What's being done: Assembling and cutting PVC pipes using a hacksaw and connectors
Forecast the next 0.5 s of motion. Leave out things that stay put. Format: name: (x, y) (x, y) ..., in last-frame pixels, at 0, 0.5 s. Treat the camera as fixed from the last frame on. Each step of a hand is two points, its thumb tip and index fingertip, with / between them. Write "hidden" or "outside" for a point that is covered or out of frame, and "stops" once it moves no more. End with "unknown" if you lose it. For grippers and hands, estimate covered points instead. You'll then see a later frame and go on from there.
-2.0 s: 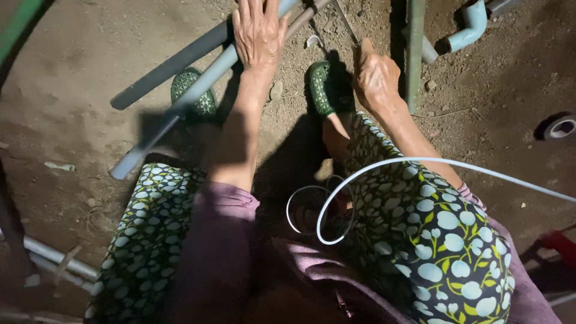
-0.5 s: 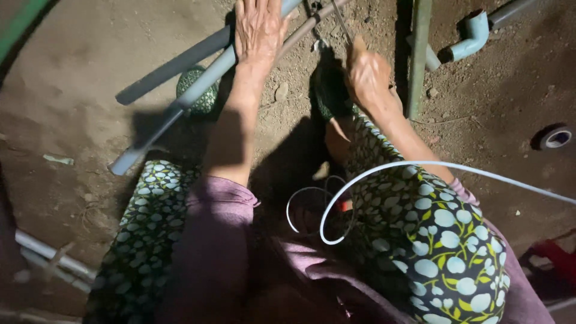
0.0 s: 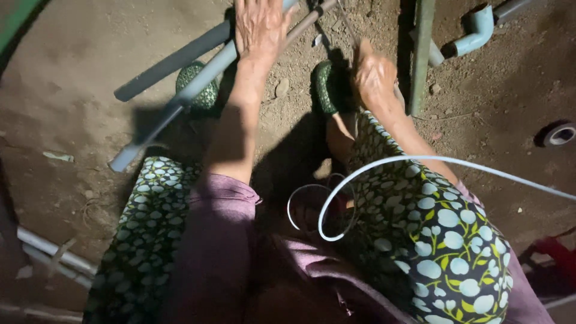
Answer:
right hand: (368, 47)/(368, 60) (361, 38)/(360, 37)

